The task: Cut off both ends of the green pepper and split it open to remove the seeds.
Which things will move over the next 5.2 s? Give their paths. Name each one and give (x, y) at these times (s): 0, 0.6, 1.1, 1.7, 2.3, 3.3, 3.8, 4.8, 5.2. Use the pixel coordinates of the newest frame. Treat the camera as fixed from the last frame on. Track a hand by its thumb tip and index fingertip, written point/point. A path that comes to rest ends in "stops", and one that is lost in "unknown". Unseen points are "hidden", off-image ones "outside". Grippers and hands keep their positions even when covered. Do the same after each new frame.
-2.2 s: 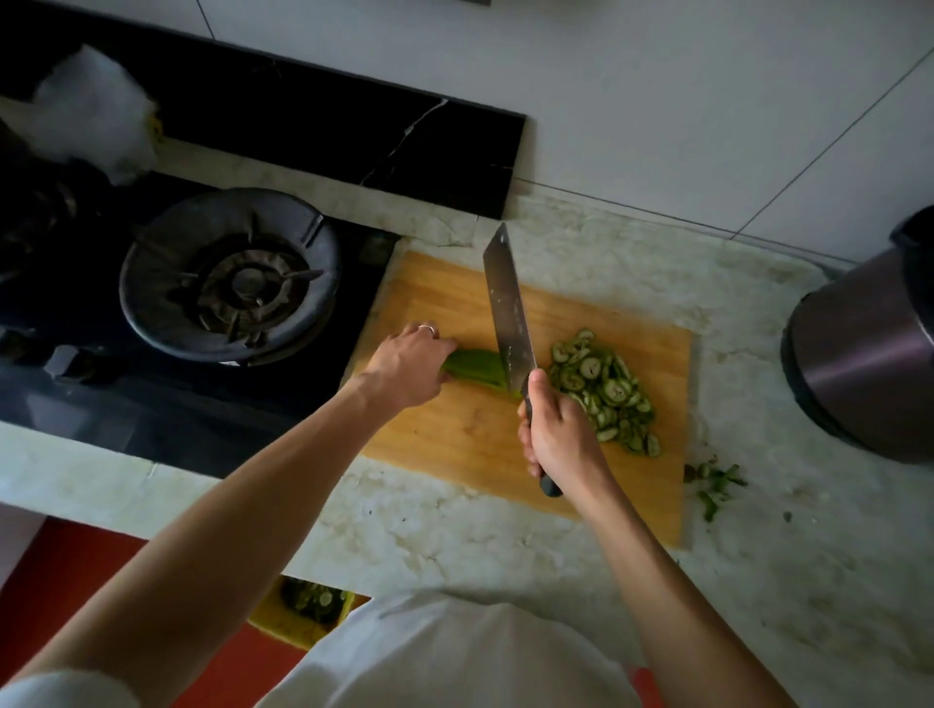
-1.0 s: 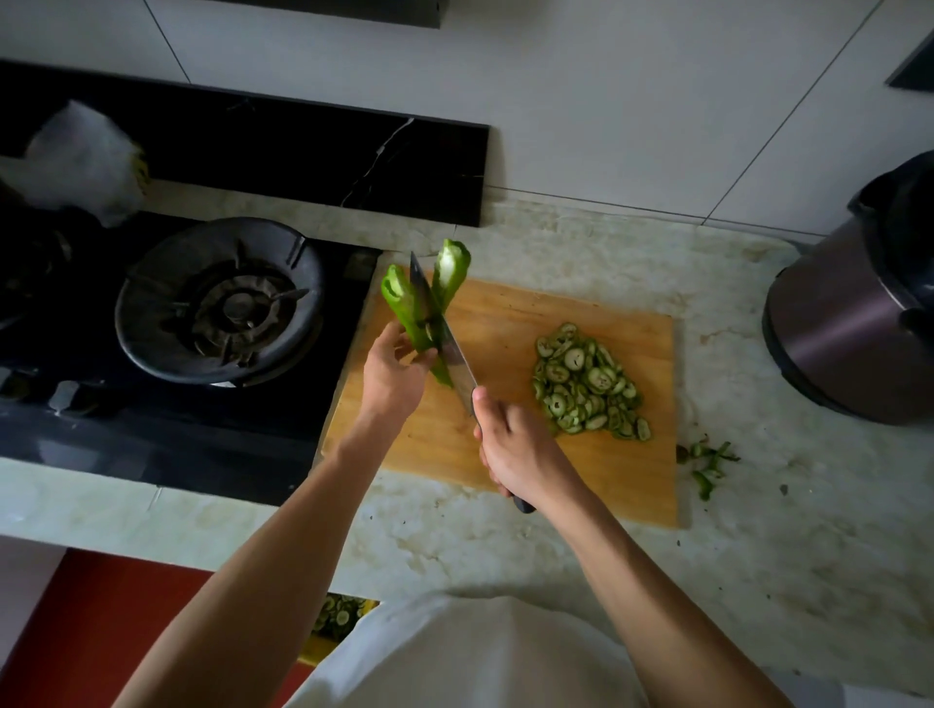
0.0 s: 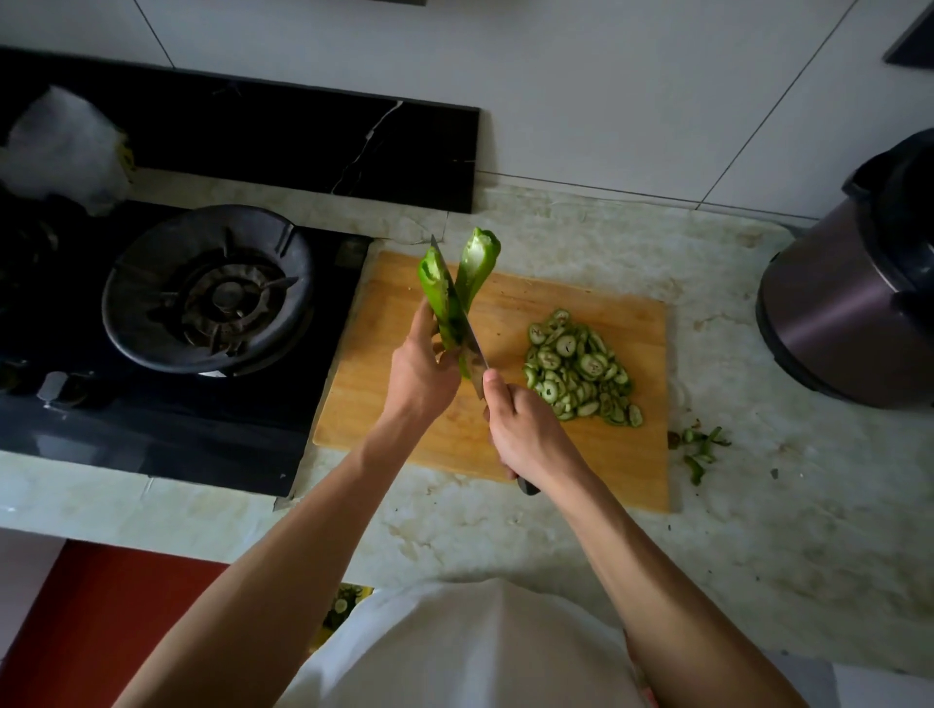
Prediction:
cleaver with black handle: (468, 343) (476, 354) (478, 379) (446, 361) (491, 331) (486, 301) (498, 304) (527, 361) (499, 410)
green pepper half: (468, 280) (476, 296) (470, 301) (452, 307) (452, 307) (427, 288) (427, 328) (490, 442) (500, 456)
green pepper half: (442, 304) (444, 318) (445, 329) (405, 347) (421, 356) stops
pale pepper seed core: hidden hidden hidden hidden (414, 276) (384, 283) (391, 327) (487, 377) (504, 380)
left hand: (448, 353)/(448, 309) (446, 358)/(442, 328) (441, 365)/(443, 343) (430, 376)/(419, 358) (405, 381)/(401, 386) (410, 289)/(389, 275) (411, 351)/(408, 312) (470, 407)/(472, 385) (476, 437)/(483, 414)
right hand: (486, 367)/(489, 424) (493, 380)/(500, 443) (500, 407)/(503, 460) (477, 403)/(490, 445) (515, 367)/(521, 419) (504, 334)/(512, 384) (526, 354)/(523, 398) (561, 410)/(571, 451) (553, 460)/(568, 466)

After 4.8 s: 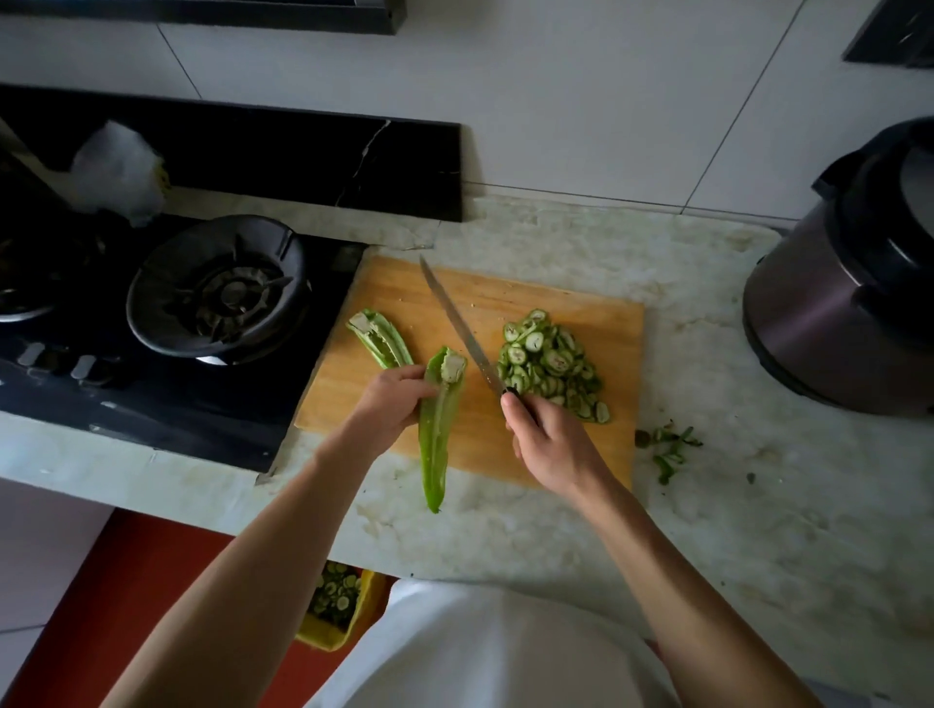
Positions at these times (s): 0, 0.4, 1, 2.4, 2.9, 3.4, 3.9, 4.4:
cleaver with black handle: (473, 347) (447, 393) (435, 402) (438, 398) (428, 397) (419, 396) (464, 323) (464, 342)
green pepper half: (435, 422) (439, 433) (440, 441) (443, 437) (440, 437) (419, 439) (405, 428) (426, 398)
pale pepper seed core: (452, 368) (466, 370) (460, 366) (459, 366) (450, 365) (443, 362) (460, 393) (454, 404)
left hand: (435, 396)/(440, 377) (440, 424)/(446, 402) (436, 416)/(445, 399) (438, 423)/(449, 398) (433, 427)/(443, 404) (415, 424)/(423, 405) (423, 407)/(420, 393) (428, 401)/(426, 378)
right hand: (502, 394)/(515, 435) (492, 440)/(516, 452) (479, 447)/(509, 448) (481, 438)/(514, 436) (470, 436)/(503, 432) (471, 439)/(504, 439) (505, 366)/(508, 409) (498, 385)/(502, 424)

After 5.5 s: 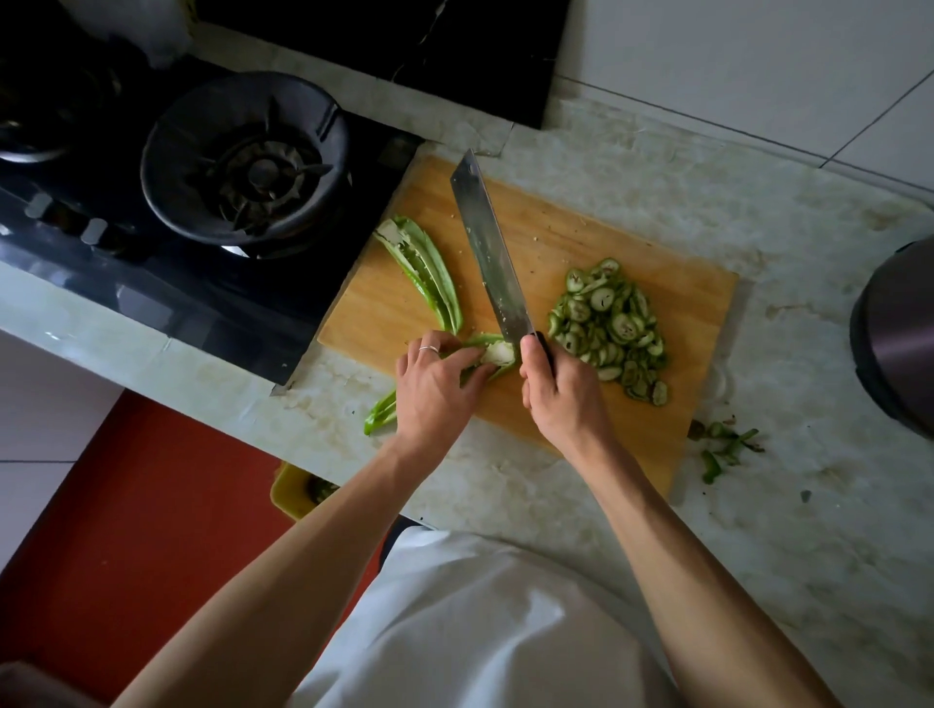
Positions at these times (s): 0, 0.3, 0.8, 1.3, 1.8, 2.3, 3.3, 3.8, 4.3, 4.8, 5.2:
cleaver with black handle: (501, 274) (500, 282) (506, 289) (517, 294) (521, 294) (514, 293) (517, 300) (526, 298) (533, 300) (535, 298) (589, 289)
green pepper half: (464, 368) (467, 368) (472, 370) (478, 371) (484, 369) (487, 364) (501, 360) (510, 356) (452, 412) (459, 390) (459, 390)
pale pepper seed core: (498, 353) (499, 353) (506, 356) (509, 355) (509, 353) (509, 350) (510, 357) (514, 350) (513, 347) (495, 329) (497, 319)
left hand: (485, 364)/(475, 351) (486, 366)/(473, 353) (491, 368)/(480, 355) (495, 370)/(483, 356) (495, 369)/(484, 357) (500, 362)/(491, 348) (505, 363)/(500, 348) (518, 353)/(504, 341) (518, 346)/(501, 349) (497, 327)/(493, 330) (490, 329)/(505, 335)
right hand: (529, 337)/(523, 372) (529, 338)/(526, 380) (529, 342)/(527, 381) (541, 345)/(537, 390) (540, 343)/(535, 388) (537, 352)/(532, 387) (537, 364)/(533, 397) (543, 359)/(540, 403) (549, 357)/(545, 403) (554, 359)/(545, 402) (607, 354)/(593, 400)

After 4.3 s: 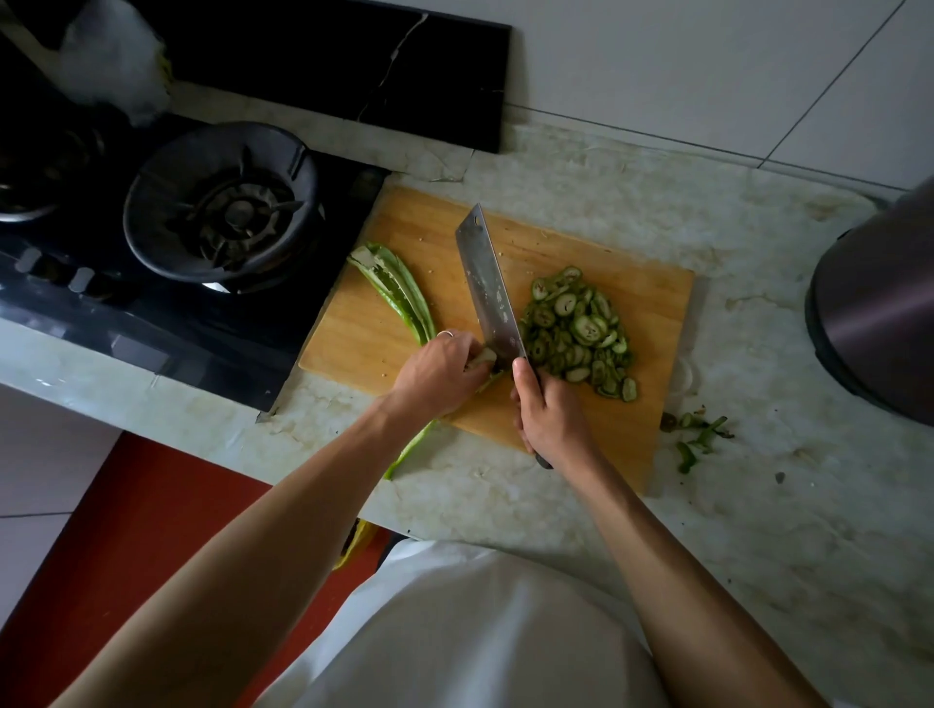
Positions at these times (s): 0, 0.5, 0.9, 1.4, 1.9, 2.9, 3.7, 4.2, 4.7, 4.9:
cleaver with black handle: (496, 309) (497, 307) (544, 294) (767, 368) (816, 402) (480, 279) (433, 262) (440, 248) (422, 251) (415, 241)
green pepper half: (400, 290) (400, 290) (400, 290) (400, 290) (400, 290) (400, 290) (400, 291) (401, 312) (396, 318) (395, 321)
pale pepper seed core: (485, 356) (466, 340) (463, 330) (654, 408) (701, 433) stops
pale pepper seed core: (362, 257) (362, 257) (362, 257) (362, 257) (362, 257) (362, 257) (362, 257) (435, 282) (433, 307) (432, 307)
left hand: (489, 355)/(474, 359) (466, 338)/(464, 342) (457, 340)/(473, 344) (659, 413)/(649, 410) (697, 443)/(707, 426) (394, 319)/(393, 325) (379, 267)/(366, 301) (388, 298)/(392, 287) (399, 317)/(402, 290) (400, 316)/(403, 291)
right hand: (516, 362)/(517, 407) (520, 363)/(516, 405) (567, 353)/(558, 398) (775, 431)/(754, 480) (815, 465)/(792, 510) (504, 331)/(517, 387) (444, 302)/(466, 352) (455, 301)/(466, 348) (447, 301)/(446, 344) (439, 288)/(438, 330)

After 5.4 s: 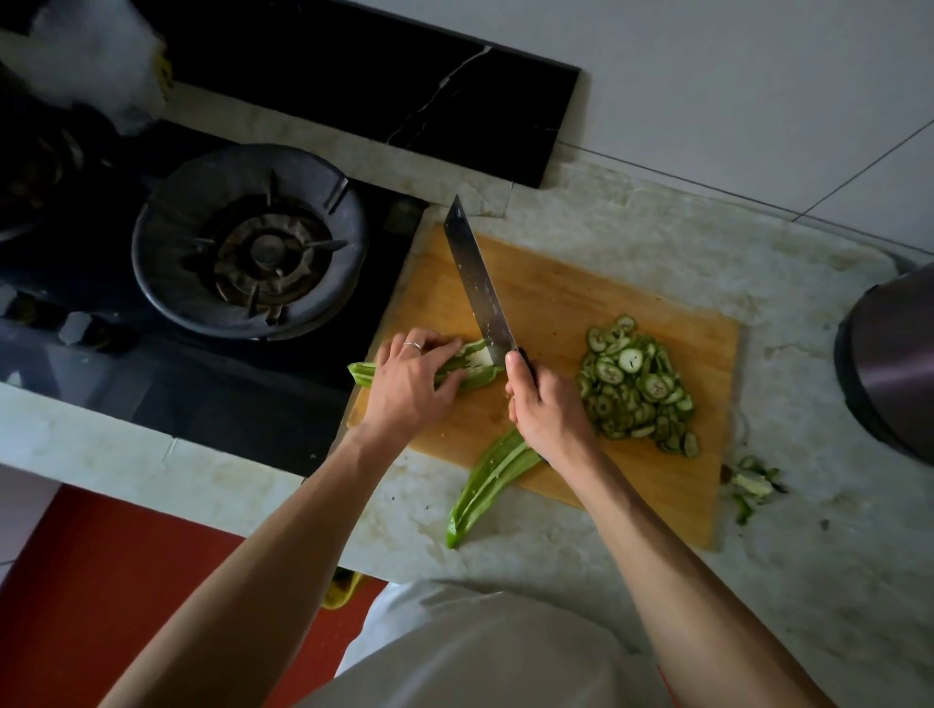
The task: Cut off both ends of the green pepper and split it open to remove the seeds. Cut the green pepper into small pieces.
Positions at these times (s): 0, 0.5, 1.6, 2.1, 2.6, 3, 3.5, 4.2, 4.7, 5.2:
cleaver with black handle: (486, 299) (492, 298) (502, 298) (527, 287) (532, 304) (544, 308) (550, 323) (788, 459) (891, 502) (908, 492)
pale pepper seed core: (480, 358) (484, 356) (487, 357) (488, 353) (491, 367) (480, 347) (440, 318) (644, 437) (760, 464) (767, 472)
left hand: (462, 370)/(455, 337) (462, 370)/(454, 339) (463, 368)/(458, 334) (491, 355)/(478, 348) (498, 372)/(488, 353) (479, 355)/(474, 349) (448, 327)/(450, 337) (651, 454)/(626, 463) (775, 475)/(768, 463) (716, 463)/(715, 457)
right hand: (512, 352)/(508, 393) (510, 351)/(508, 391) (520, 358)/(511, 395) (544, 354)/(529, 395) (547, 369)/(533, 409) (557, 371)/(541, 409) (566, 386)/(553, 428) (787, 504)/(765, 528) (875, 567)/(851, 603) (887, 536)/(877, 585)

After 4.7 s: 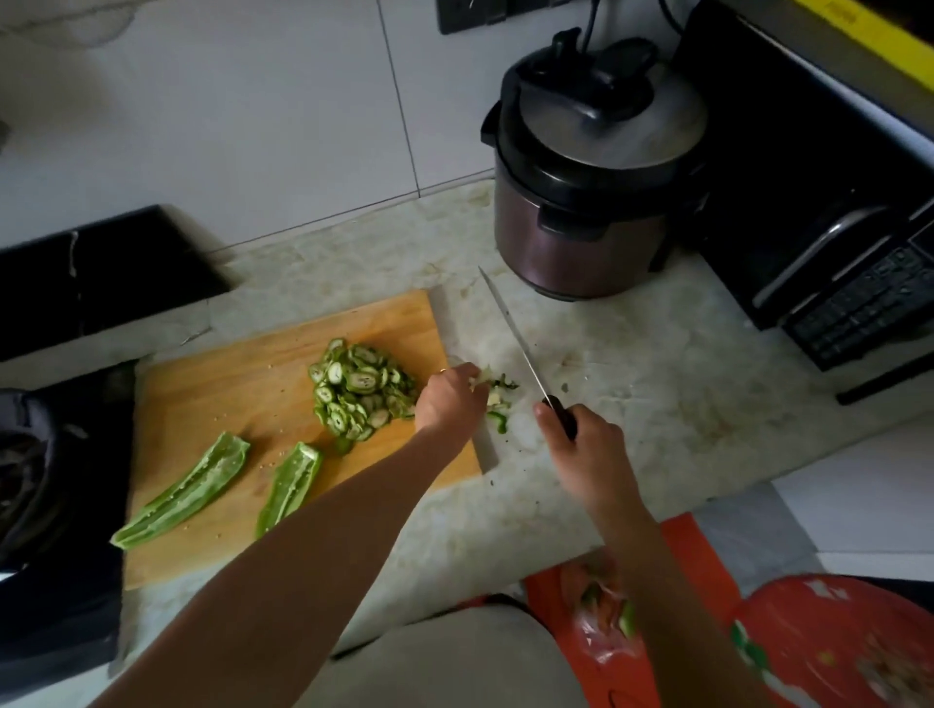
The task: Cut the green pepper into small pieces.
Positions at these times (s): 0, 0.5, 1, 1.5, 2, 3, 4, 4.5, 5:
cleaver with black handle: (524, 352) (495, 344) (265, 401) (214, 423) (245, 418) (244, 405) (230, 400) (235, 394) (248, 409)
green pepper half: (286, 495) (286, 495) (286, 495) (286, 495) (286, 495) (250, 439) (224, 469) (226, 455) (226, 488)
green pepper half: (187, 496) (187, 496) (187, 496) (192, 479) (193, 475) (185, 488) (168, 453) (164, 463) (164, 463)
left hand: (481, 383)/(482, 376) (410, 409)/(412, 403) (224, 520)/(225, 509) (203, 504)/(182, 465) (216, 482)/(197, 457) (275, 474)/(270, 460) (209, 475)/(188, 456) (248, 466)/(233, 433) (223, 512)/(240, 462)
right hand: (539, 405)/(558, 439) (506, 382)/(528, 419) (327, 452)/(370, 468) (247, 456)/(293, 478) (274, 463)/(309, 491) (268, 450)/(302, 478) (250, 444)/(284, 475) (260, 442)/(293, 476) (277, 454)/(310, 486)

